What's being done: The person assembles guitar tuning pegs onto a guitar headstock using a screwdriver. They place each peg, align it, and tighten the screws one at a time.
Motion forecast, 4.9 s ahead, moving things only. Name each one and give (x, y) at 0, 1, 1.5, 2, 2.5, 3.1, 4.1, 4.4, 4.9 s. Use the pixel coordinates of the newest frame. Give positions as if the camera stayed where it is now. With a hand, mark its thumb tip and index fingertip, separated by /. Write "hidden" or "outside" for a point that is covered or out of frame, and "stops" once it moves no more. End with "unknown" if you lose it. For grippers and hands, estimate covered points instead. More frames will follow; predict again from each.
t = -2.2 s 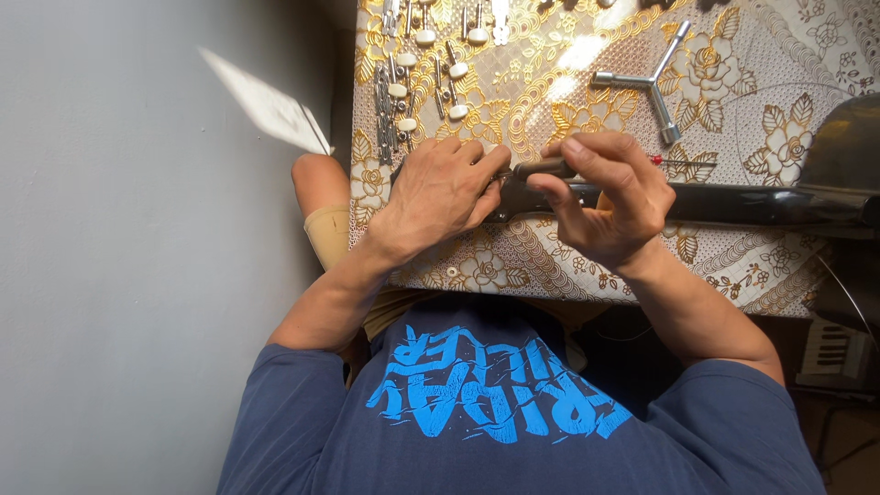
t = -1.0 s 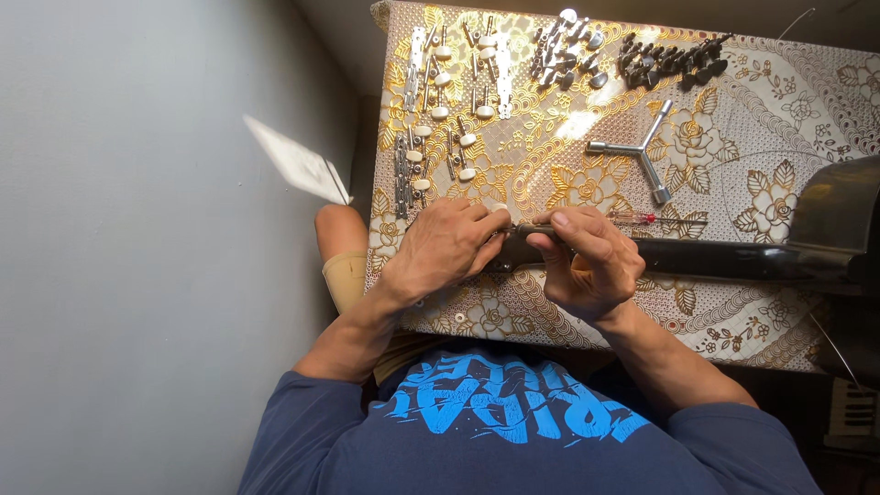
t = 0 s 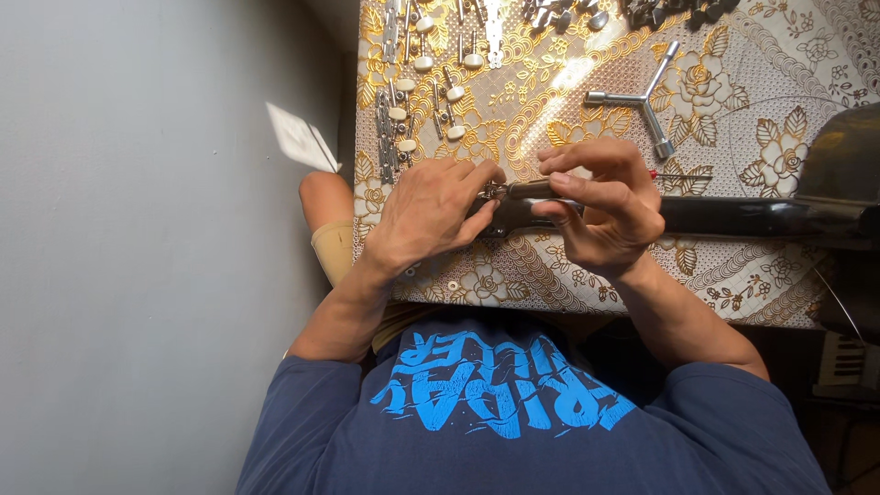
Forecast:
black-handled screwdriver: (532, 190) (535, 193) (540, 193) (542, 190) (536, 195) (541, 185) (544, 183) (543, 174) (529, 175)
left hand: (494, 200)/(497, 175) (436, 201)/(430, 182) (498, 198)/(497, 179) (497, 199)/(507, 178) (499, 197)/(501, 180) (496, 196)/(498, 183) (499, 192)/(501, 181) (502, 182)/(501, 172) (499, 178)/(498, 165)
right hand: (538, 201)/(551, 179) (545, 203)/(554, 191) (549, 201)/(556, 192) (553, 198)/(563, 186) (546, 206)/(554, 194) (557, 197)/(569, 182) (544, 196)/(563, 179) (551, 181)/(561, 163) (535, 173)/(535, 163)

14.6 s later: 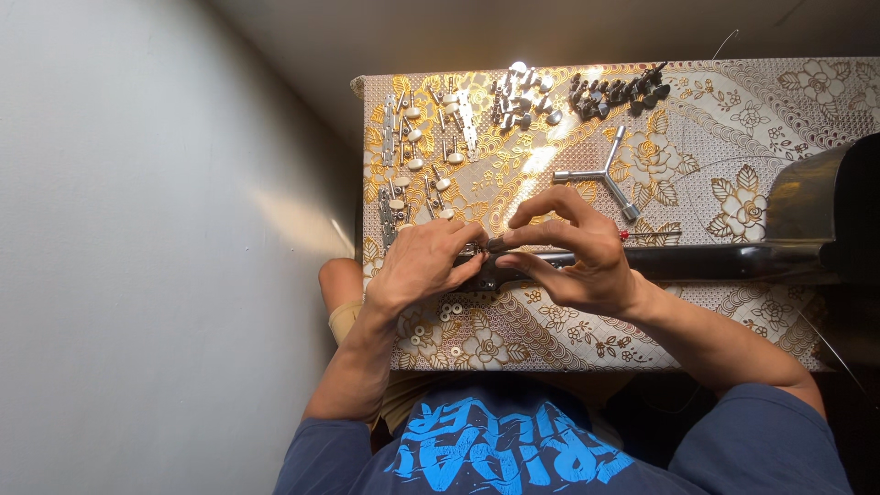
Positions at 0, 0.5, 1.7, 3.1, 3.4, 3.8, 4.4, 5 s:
right hand: (506, 253)/(508, 242) (505, 244)/(507, 233) (510, 243)/(507, 235) (500, 254)/(503, 238) (507, 242)/(507, 229) (512, 242)/(508, 224) (504, 248)/(504, 239) (503, 239)/(508, 230)

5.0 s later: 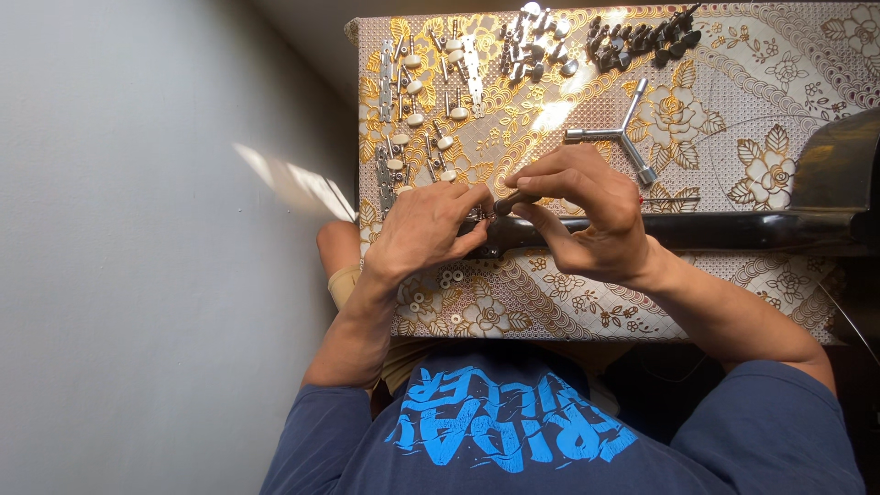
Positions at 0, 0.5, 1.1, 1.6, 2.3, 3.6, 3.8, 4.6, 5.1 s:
black-handled screwdriver: (513, 202) (507, 205) (514, 211) (515, 213) (520, 211) (524, 208) (527, 205) (537, 171) (551, 178)
right hand: (509, 202)/(516, 191) (513, 208)/(516, 189) (520, 212)/(524, 199) (514, 217)/(527, 197) (522, 210)/(529, 197) (525, 214)/(541, 195) (523, 212)/(541, 187) (536, 175)/(527, 169) (497, 221)/(490, 224)

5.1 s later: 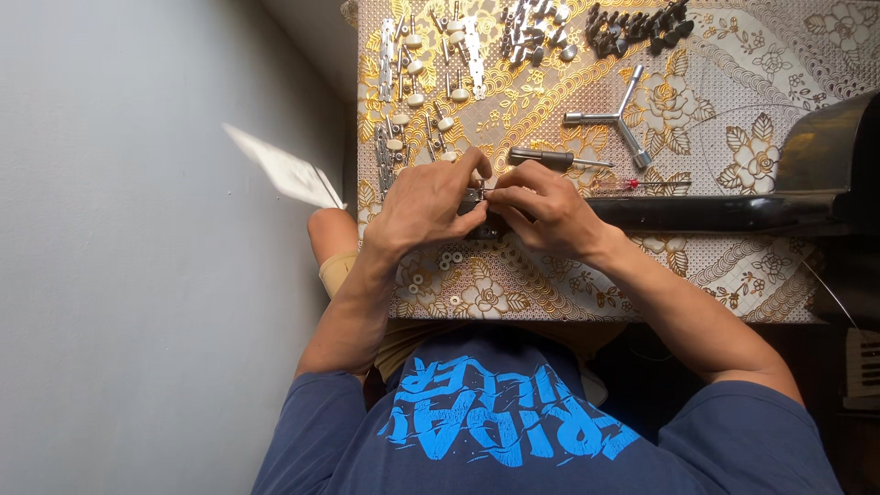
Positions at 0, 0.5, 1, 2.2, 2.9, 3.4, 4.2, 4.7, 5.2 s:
small metal tuning post: hidden hidden hidden hidden (383, 215) (414, 180) (430, 192) (433, 182) (429, 181)
left hand: (493, 201)/(485, 173) (400, 189)/(396, 178) (381, 204)/(404, 187) (471, 241)/(466, 225) (383, 218)/(378, 216) (417, 185)/(415, 174) (432, 197)/(420, 189) (429, 187)/(419, 184) (463, 248)/(455, 230)
right hand: (497, 203)/(491, 204) (493, 203)/(490, 205) (491, 205)/(488, 206) (498, 224)/(493, 228) (492, 231)/(489, 233) (497, 224)/(500, 226) (447, 174)/(448, 172) (445, 163)/(444, 174) (467, 208)/(469, 201)

